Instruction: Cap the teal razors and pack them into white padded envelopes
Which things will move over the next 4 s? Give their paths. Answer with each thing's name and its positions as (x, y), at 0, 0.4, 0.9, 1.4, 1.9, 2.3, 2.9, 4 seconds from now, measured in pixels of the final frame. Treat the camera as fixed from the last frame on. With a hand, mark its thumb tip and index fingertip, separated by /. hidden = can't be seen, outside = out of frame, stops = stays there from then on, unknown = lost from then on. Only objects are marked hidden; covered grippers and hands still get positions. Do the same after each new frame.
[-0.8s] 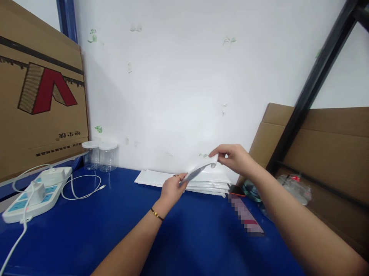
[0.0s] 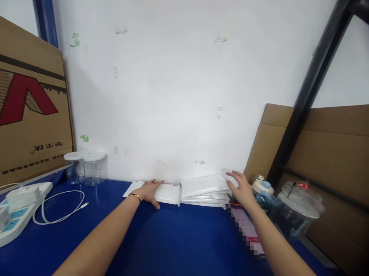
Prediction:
white padded envelope: (158, 192) (157, 190) (167, 222) (154, 204) (141, 186) (109, 188) (105, 222) (105, 222)
left hand: (156, 209)/(163, 181) (152, 198)/(163, 185) (158, 229)/(168, 215) (153, 219)/(164, 205) (136, 203)/(153, 192) (104, 208)/(130, 190) (162, 216)/(164, 210) (176, 212)/(175, 213)
right hand: (228, 181)/(226, 175) (189, 225)/(196, 187) (201, 256)/(191, 207) (184, 248)/(183, 213) (180, 240)/(180, 216) (189, 224)/(187, 209) (197, 219)/(193, 208) (190, 225)/(186, 216)

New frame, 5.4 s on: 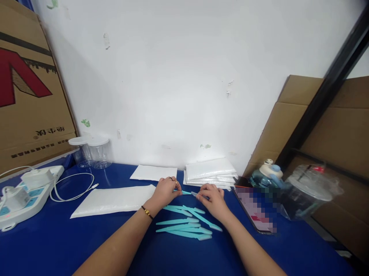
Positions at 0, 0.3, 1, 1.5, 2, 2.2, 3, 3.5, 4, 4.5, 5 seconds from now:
teal razor: (189, 209) (189, 209) (180, 190) hidden hidden hidden hidden hidden hidden hidden hidden
teal razor: (205, 220) (205, 220) (205, 220) (206, 220) (202, 203) (195, 197) (183, 191) hidden hidden hidden hidden
teal razor: (176, 210) (176, 210) (176, 210) (176, 210) (176, 210) (176, 210) (184, 210) (180, 196) hidden hidden hidden
teal razor: (178, 222) (178, 222) (178, 222) (178, 222) (178, 222) (178, 222) (178, 222) (178, 222) (183, 216) (184, 213) (182, 200)
clear razor cap: (195, 194) (203, 193) (205, 193) (205, 193) hidden hidden hidden hidden hidden hidden hidden
clear razor cap: (201, 212) (201, 212) (203, 199) (201, 199) hidden hidden hidden hidden hidden hidden hidden
clear razor cap: (218, 228) (218, 228) (218, 228) (213, 223) (210, 206) (206, 203) hidden hidden hidden hidden hidden
clear razor cap: (189, 214) (189, 214) (189, 214) (189, 214) (189, 214) (189, 214) (192, 212) (201, 198) hidden hidden hidden
clear razor cap: (195, 220) (195, 220) (195, 220) (195, 220) (195, 220) (195, 220) (195, 220) (195, 220) (193, 215) (194, 215) (201, 200)
left hand: (181, 193)/(180, 194) (179, 193)/(179, 190) (179, 190)/(178, 186) unknown
right hand: (197, 195)/(198, 200) (205, 197)/(206, 199) (209, 198)/(210, 200) (214, 225)/(215, 220) (211, 206)/(212, 208) (207, 202)/(208, 203) (194, 207)/(196, 209) (204, 196)/(204, 199) (195, 216)/(197, 217) (196, 215)/(198, 216) (204, 207)/(204, 208)

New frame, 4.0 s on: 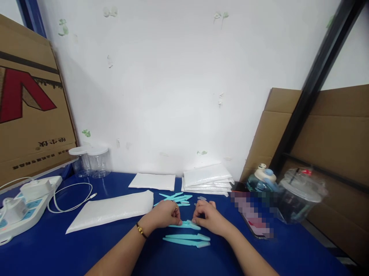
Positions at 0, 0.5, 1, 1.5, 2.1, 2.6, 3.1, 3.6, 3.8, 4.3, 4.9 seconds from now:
teal razor: (182, 223) (183, 220) (180, 207) hidden hidden hidden hidden hidden hidden hidden hidden
teal razor: (184, 227) (184, 227) (184, 227) (185, 212) (181, 207) hidden hidden hidden hidden hidden hidden
teal razor: (188, 237) (188, 237) (188, 237) (188, 237) (188, 237) (190, 232) (185, 210) (178, 207) hidden hidden hidden
teal razor: (186, 242) (186, 242) (186, 242) (186, 242) (186, 242) (186, 242) (186, 242) (190, 236) (191, 229) (187, 215) (185, 206)
clear razor cap: (192, 222) (192, 222) (199, 206) hidden hidden hidden hidden hidden hidden hidden hidden
clear razor cap: (197, 228) (197, 228) (197, 228) (199, 214) (197, 207) hidden hidden hidden hidden hidden hidden
clear razor cap: (206, 238) (206, 238) (206, 238) (206, 238) (206, 238) (205, 236) (198, 212) (199, 207) hidden hidden hidden
clear razor cap: (205, 245) (205, 245) (205, 245) (205, 245) (205, 245) (205, 245) (205, 245) (204, 239) (203, 232) (199, 214) (207, 212)
left hand: (181, 224)/(178, 224) (179, 220)/(177, 220) (180, 225)/(178, 213) (177, 213)/(176, 213) (179, 218)/(177, 210) (182, 234)/(181, 232) (176, 211)/(175, 212) (187, 240)/(187, 227) (185, 231)/(185, 229) (186, 215)/(184, 221) (181, 207)/(181, 216)
right hand: (193, 223)/(196, 223) (194, 222)/(196, 223) (202, 213)/(203, 214) (201, 212)/(202, 215) (203, 202)/(192, 192) (202, 202)/(196, 197) (200, 209)/(203, 216) (204, 209)/(207, 211) (204, 231)/(204, 222) (199, 215)/(193, 212) (211, 212)/(211, 210)

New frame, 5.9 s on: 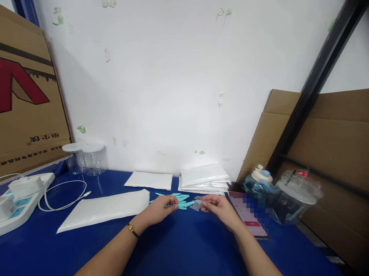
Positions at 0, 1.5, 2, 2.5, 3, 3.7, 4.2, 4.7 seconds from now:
teal razor: hidden hidden hidden hidden (172, 206) (182, 209) (181, 245) (181, 245)
teal razor: (183, 205) (184, 216) (180, 222) stops
clear razor cap: hidden hidden hidden hidden (196, 198) (194, 209) (201, 250) (201, 250)
clear razor cap: (199, 202) (196, 216) (195, 222) stops
left hand: (179, 206)/(175, 211) (182, 215)/(179, 220) (175, 208)/(174, 206) (169, 199)/(168, 203) (173, 197)/(173, 203) (177, 207)/(175, 209) (167, 209)/(167, 210) (169, 206)/(169, 208)
right hand: (203, 202)/(201, 201) (197, 213)/(199, 218) (208, 204)/(206, 205) (205, 205)/(204, 208) (201, 201)/(199, 205) (197, 208)/(196, 214) stops

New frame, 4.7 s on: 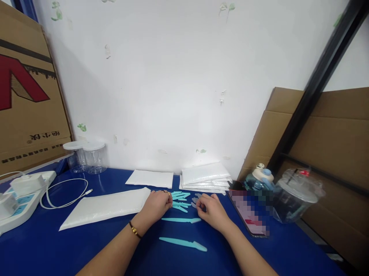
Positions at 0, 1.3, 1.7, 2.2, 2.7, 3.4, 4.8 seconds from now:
teal razor: hidden hidden (177, 203) (178, 204) (179, 214) (179, 214) hidden
teal razor: (177, 207) (178, 214) (178, 214) (178, 214) hidden hidden hidden
clear razor cap: hidden (194, 204) (192, 204) (192, 205) (192, 214) (192, 214) hidden
clear razor cap: (195, 205) (191, 215) (191, 215) (191, 215) hidden hidden hidden
left hand: (170, 204)/(170, 206) (168, 207)/(168, 207) (170, 202)/(170, 203) (171, 201)/(170, 203) (174, 205)/(175, 203) (174, 203)/(173, 203) (178, 204)/(176, 205)
right hand: (200, 207)/(199, 210) (198, 205)/(198, 206) (195, 206)/(196, 208) (195, 207)/(196, 209) (210, 199)/(208, 199) (205, 200)/(205, 201) (200, 204)/(199, 202)

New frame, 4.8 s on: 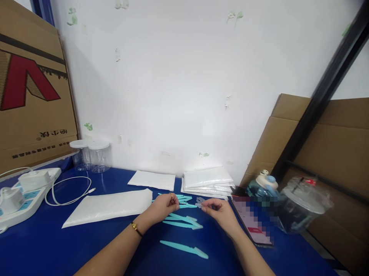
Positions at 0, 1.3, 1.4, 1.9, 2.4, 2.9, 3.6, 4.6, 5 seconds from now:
teal razor: hidden hidden hidden hidden (179, 205) (181, 201) (184, 206) (181, 217) (181, 217)
teal razor: (183, 205) (185, 215) (185, 219) (180, 217) (180, 217) (180, 217) hidden hidden hidden
clear razor cap: hidden hidden hidden hidden (198, 205) (200, 205) (195, 207) (193, 218) (193, 218)
clear razor cap: (199, 205) (194, 215) (195, 222) (193, 219) hidden hidden hidden hidden hidden
left hand: (180, 207)/(177, 208) (182, 217)/(180, 218) (181, 217)/(180, 219) (172, 204)/(175, 199) (175, 202)/(175, 204) (176, 206)/(175, 205) (181, 203)/(178, 208) (174, 201)/(174, 203) (174, 200)/(173, 204)
right hand: (202, 208)/(201, 206) (197, 218)/(196, 216) (200, 218)/(198, 215) (201, 206)/(200, 207) (204, 208)/(202, 210) (203, 208)/(201, 209) (201, 208)/(198, 210) (207, 205)/(206, 205) (206, 205)/(204, 206)

